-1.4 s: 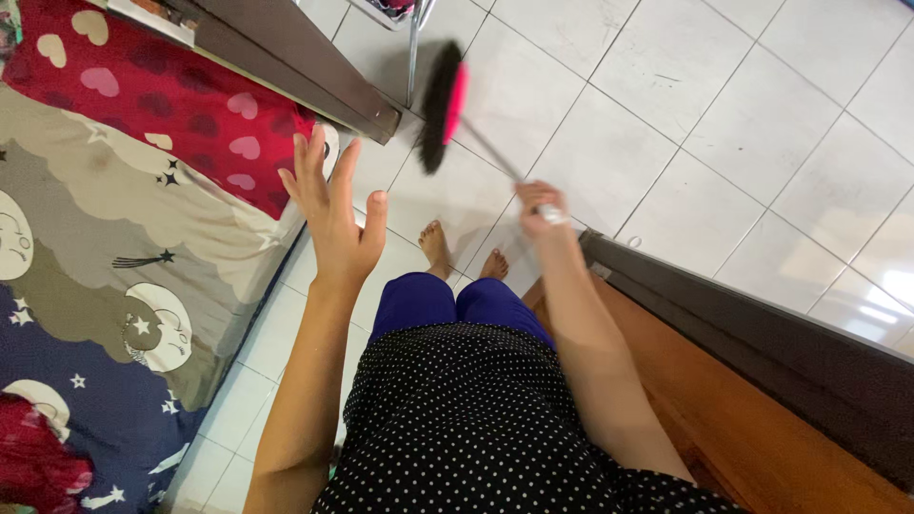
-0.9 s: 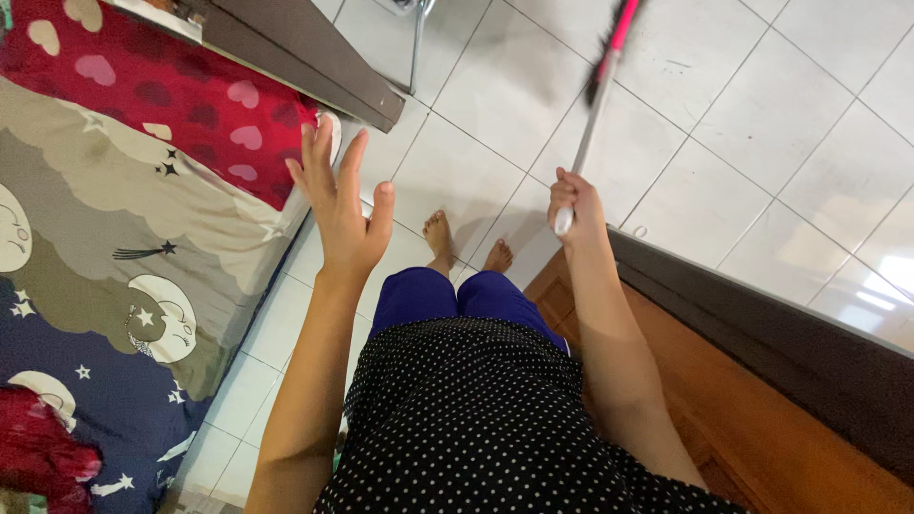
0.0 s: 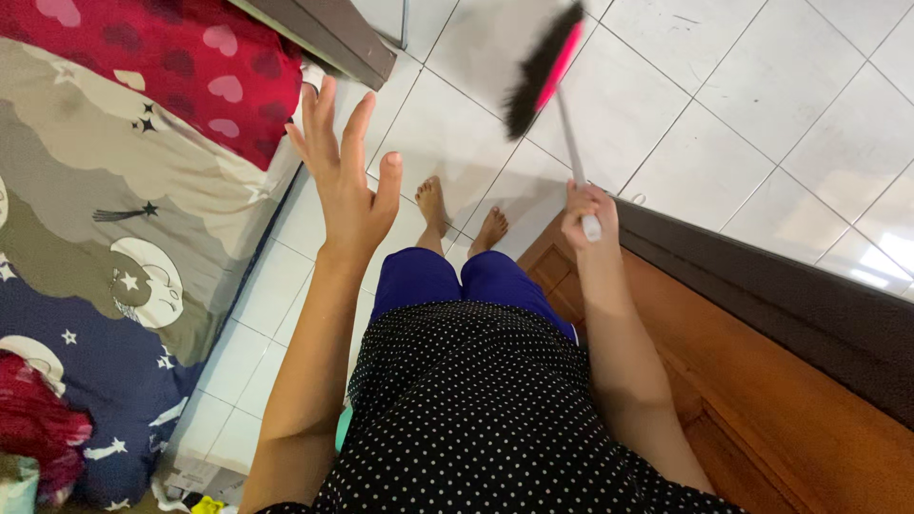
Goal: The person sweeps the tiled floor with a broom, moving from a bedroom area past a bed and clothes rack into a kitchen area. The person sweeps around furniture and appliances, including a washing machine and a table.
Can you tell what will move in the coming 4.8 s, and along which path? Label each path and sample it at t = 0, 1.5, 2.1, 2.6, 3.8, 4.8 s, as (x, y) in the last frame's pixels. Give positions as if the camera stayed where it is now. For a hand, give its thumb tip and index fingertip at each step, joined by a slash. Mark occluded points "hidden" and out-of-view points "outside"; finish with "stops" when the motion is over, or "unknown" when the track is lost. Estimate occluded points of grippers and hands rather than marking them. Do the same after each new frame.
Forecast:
pink broom with black bristles and gray handle: (563, 109) (565, 178) (388, 216) (472, 171) outside outside
left hand: (396, 150)/(371, 98) (294, 240)/(269, 199) (309, 237)/(283, 190) (324, 197)/(290, 140) outside outside
right hand: (587, 184)/(574, 182) (536, 222)/(534, 224) (471, 276)/(449, 270) (546, 233)/(526, 230) outside outside

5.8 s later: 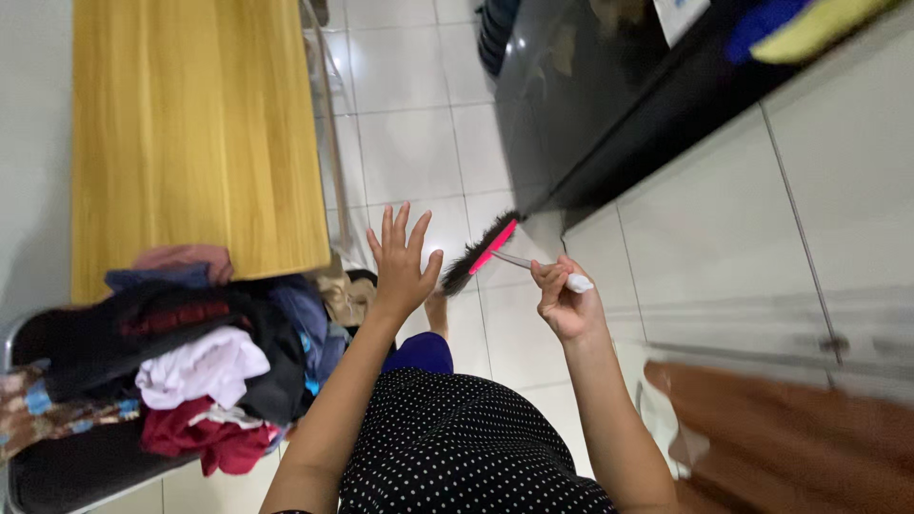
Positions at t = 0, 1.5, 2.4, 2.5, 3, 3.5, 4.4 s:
pink broom with black bristles and gray handle: (504, 257) outside outside outside outside outside outside
left hand: (439, 253)/(428, 215) outside outside outside outside outside outside
right hand: (564, 256)/(537, 261) outside outside outside outside outside outside

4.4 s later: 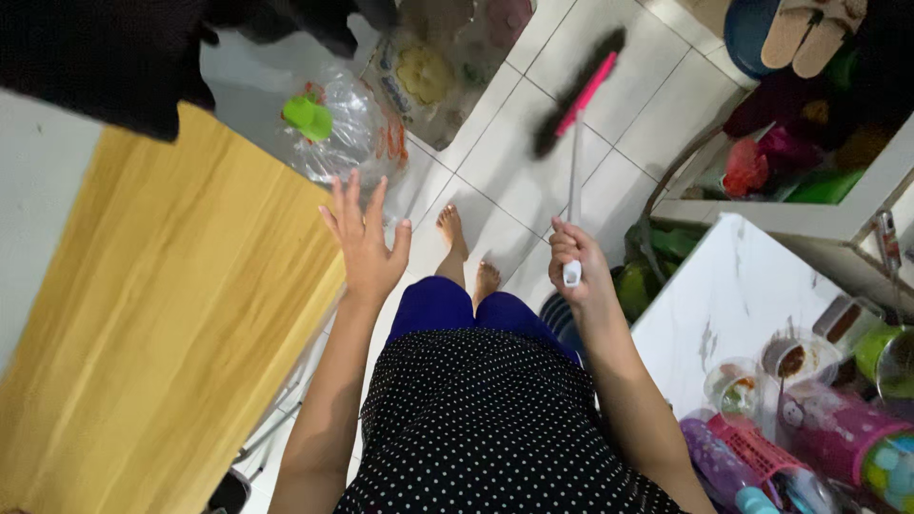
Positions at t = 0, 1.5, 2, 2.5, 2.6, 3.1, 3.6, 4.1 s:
pink broom with black bristles and gray handle: (578, 137) (412, 36) (536, 63) (467, 57) (447, 70) (575, 101) (504, 104) (582, 130)
left hand: (407, 223)/(385, 181) (360, 164)/(335, 119) (393, 158)/(370, 118) (419, 162)/(394, 125) (422, 164)/(398, 126) (440, 165)/(420, 124) (475, 154)/(460, 104) (474, 154)/(456, 106)
right hand: (568, 226)/(560, 224) (449, 97)/(441, 96) (576, 115)/(563, 114) (531, 136)/(515, 133) (528, 125)/(508, 126) (611, 159)/(601, 158) (571, 183)/(559, 183) (650, 192)/(635, 194)

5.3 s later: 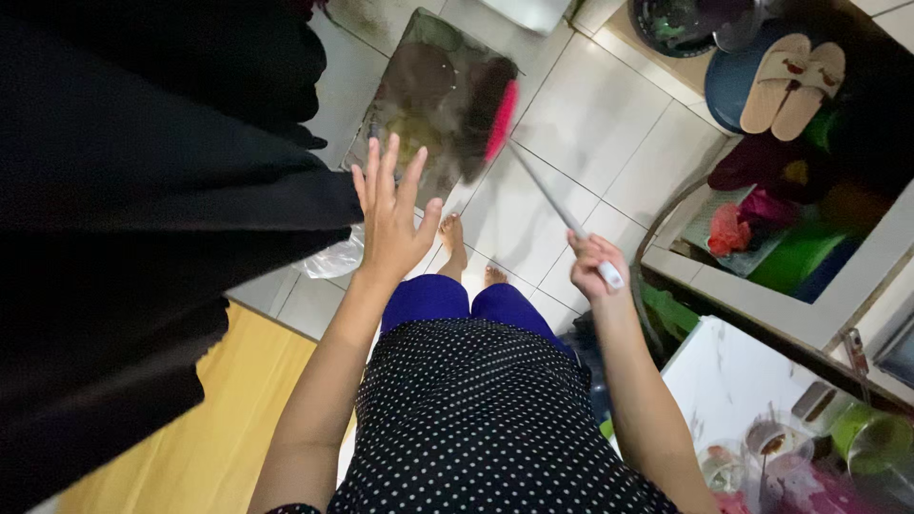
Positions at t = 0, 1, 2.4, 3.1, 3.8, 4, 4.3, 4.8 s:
pink broom with black bristles and gray handle: (523, 163) (462, 69) (527, 61) (599, 64) (621, 14) (597, 45) (626, 72) (650, 94)
left hand: (438, 202)/(425, 150) (433, 139)/(416, 84) (474, 113)/(465, 54) (579, 42)/outside outside outside outside outside
right hand: (589, 234)/(571, 232) (532, 120)/(512, 119) (601, 124)/(586, 121) (641, 162)/(621, 150) (578, 128)/(571, 105) (564, 141)/(557, 124) (569, 127)/(563, 112) (600, 141)/(595, 130)

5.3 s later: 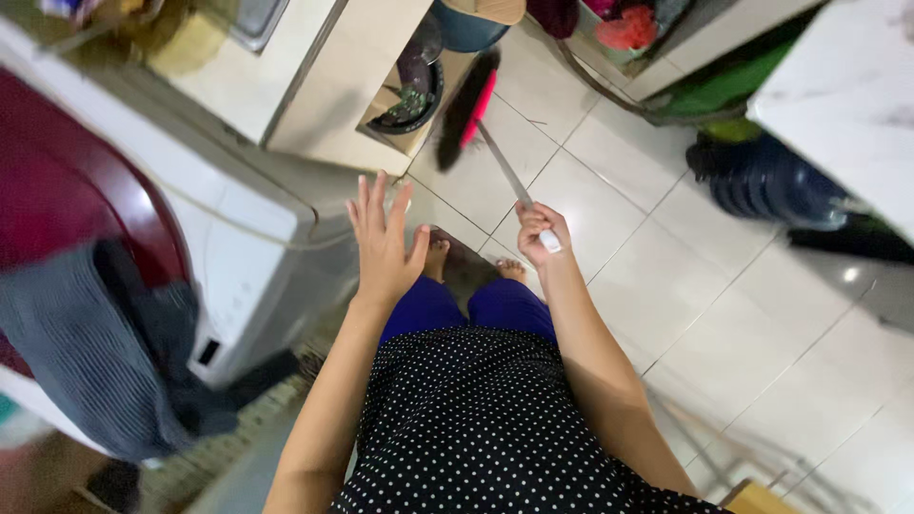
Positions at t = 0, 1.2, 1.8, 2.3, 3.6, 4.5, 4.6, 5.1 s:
pink broom with black bristles and gray handle: (490, 143) (508, 145) (529, 118) (609, 211) (602, 257) (530, 261) (557, 267) (510, 249)
left hand: (425, 227)/(408, 184) (394, 190)/(399, 146) (407, 184)/(415, 140) (435, 211)/(449, 169) (428, 263)/(433, 222) (384, 274)/(381, 235) (385, 277)/(383, 238) (388, 280)/(387, 244)
right hand: (535, 204)/(521, 205) (502, 228)/(488, 223) (562, 208)/(547, 196) (599, 279)/(593, 266) (566, 304)/(564, 305) (571, 354)/(554, 344) (576, 347)/(564, 339) (521, 334)/(511, 327)

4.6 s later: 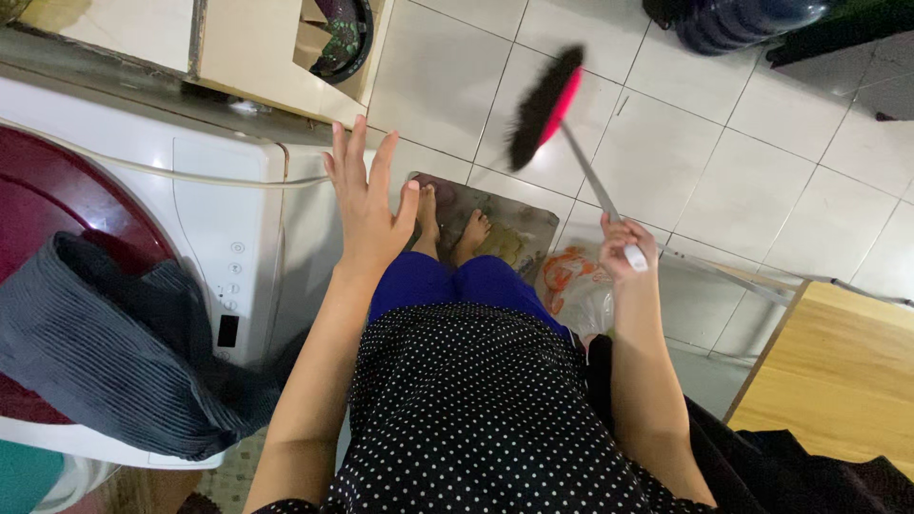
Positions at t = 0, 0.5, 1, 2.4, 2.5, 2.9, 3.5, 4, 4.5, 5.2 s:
pink broom with black bristles and gray handle: (573, 143) (528, 124) (509, 168) (499, 148) (528, 150) (606, 133) (452, 94) (604, 66) outside outside
left hand: (412, 184)/(395, 133) (416, 188)/(401, 140) (462, 174)/(452, 122) (434, 147)/(435, 83) (423, 142)/(417, 79) (406, 146)/(398, 87) (425, 105)/(420, 35) (489, 25)/outside outside outside
right hand: (621, 219)/(606, 216) (570, 212)/(556, 211) (596, 226)/(570, 220) (555, 206)/(539, 200) (581, 218)/(566, 210) (557, 184)/(552, 182) (513, 156)/(492, 157) (625, 141)/(607, 136) (574, 85)/(554, 79) (667, 67)/(649, 59)

